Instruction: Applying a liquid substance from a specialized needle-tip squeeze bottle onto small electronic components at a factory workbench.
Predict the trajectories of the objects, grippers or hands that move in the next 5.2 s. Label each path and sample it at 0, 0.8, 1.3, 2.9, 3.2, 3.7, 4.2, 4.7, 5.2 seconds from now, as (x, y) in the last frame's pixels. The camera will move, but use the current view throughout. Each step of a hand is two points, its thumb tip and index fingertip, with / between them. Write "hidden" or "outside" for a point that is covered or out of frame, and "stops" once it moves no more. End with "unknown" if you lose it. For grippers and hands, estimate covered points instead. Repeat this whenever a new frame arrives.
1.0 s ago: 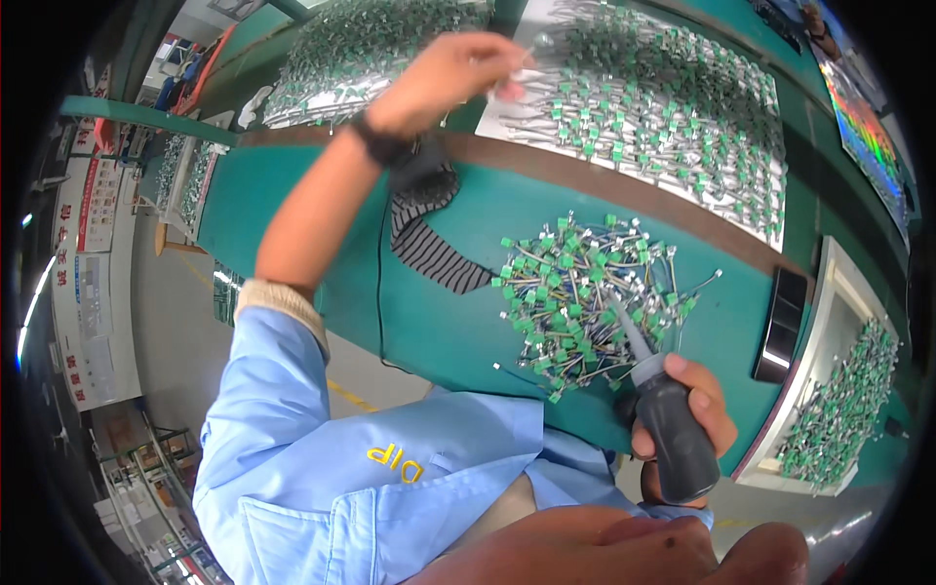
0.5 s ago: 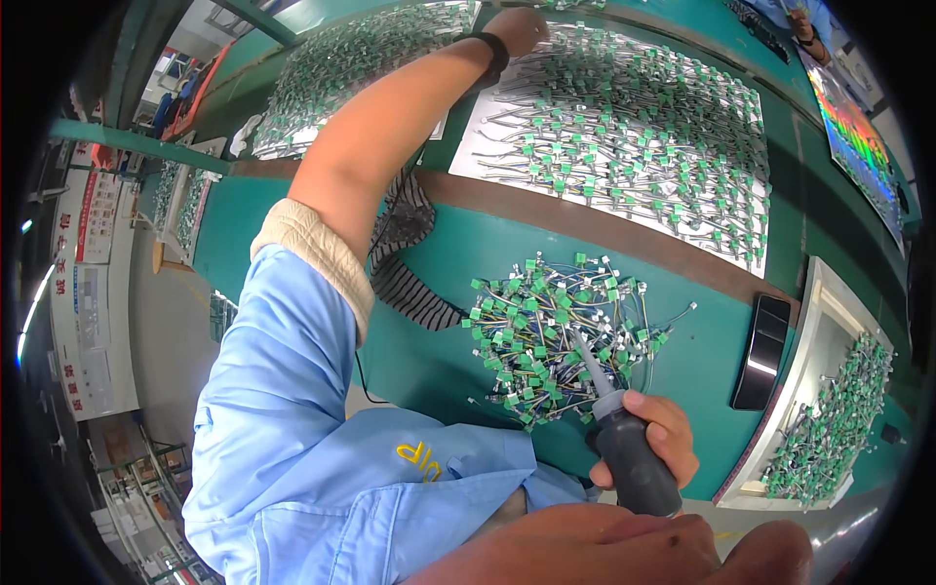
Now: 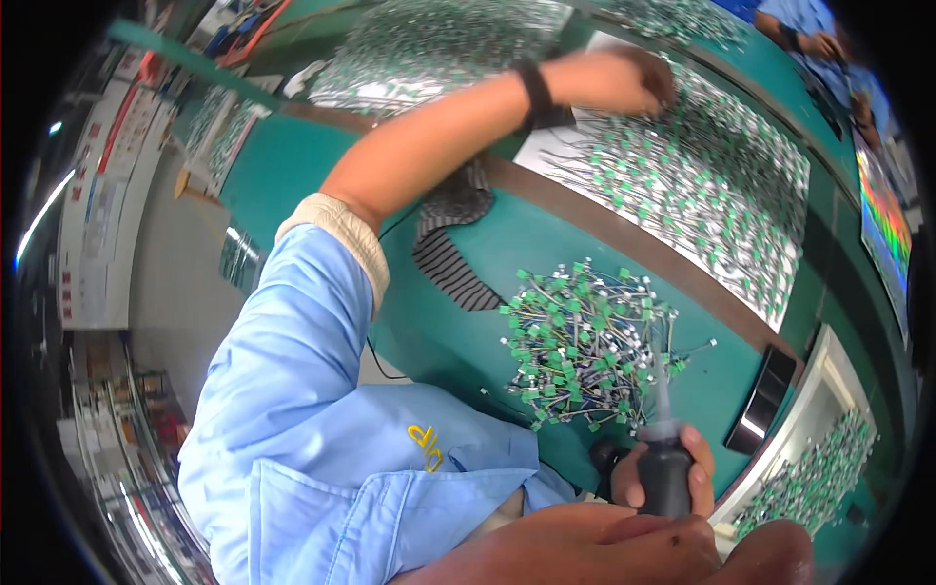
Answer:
black needle-tip squeeze bottle: (664, 465) (679, 452) (646, 401) (593, 462) (595, 463) (598, 464) (599, 461) (617, 415) (613, 488)
small green component with wire lead: hidden (571, 323) (568, 415) (574, 330) (576, 329) (576, 326) (576, 326) (576, 389) (576, 334)
left hand: (625, 104)/(638, 96) (554, 332)/(572, 324) (555, 420)/(577, 423) (556, 345)/(560, 351) (557, 347)/(559, 353) (557, 344)/(561, 350) (557, 342)/(561, 349) (554, 392)/(556, 406) (562, 347)/(570, 356)
right hand: (626, 484)/(697, 479) (639, 467)/(716, 461) (652, 404)/(694, 367) (552, 488)/(631, 455) (553, 487)/(634, 454) (555, 487)/(633, 455) (557, 486)/(636, 451) (588, 407)/(639, 410) (568, 494)/(647, 477)

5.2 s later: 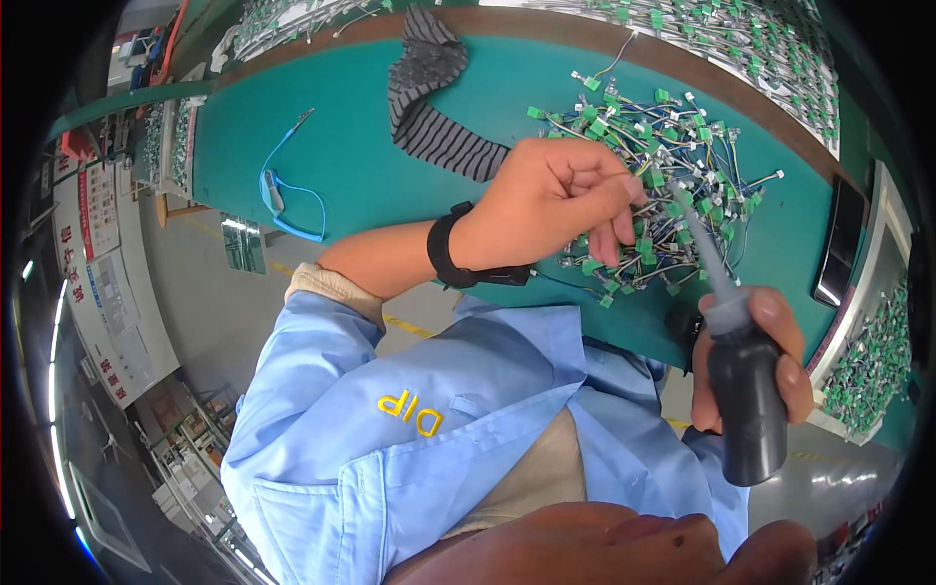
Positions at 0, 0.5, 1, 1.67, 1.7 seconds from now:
black needle-tip squeeze bottle: (743, 377) (723, 346) (728, 335) (759, 330) (758, 327)
small green component with wire lead: (643, 174) (641, 176) (641, 168) (598, 85) (587, 84)
left hand: (630, 192)/(641, 205) (627, 199)/(637, 205) (629, 188)/(640, 198) (587, 114)/(613, 132) (577, 114)/(603, 130)
right hand: (683, 393)/(786, 357) (661, 379)/(771, 321) (663, 367)/(776, 311) (709, 344)/(794, 312) (709, 342)/(793, 307)

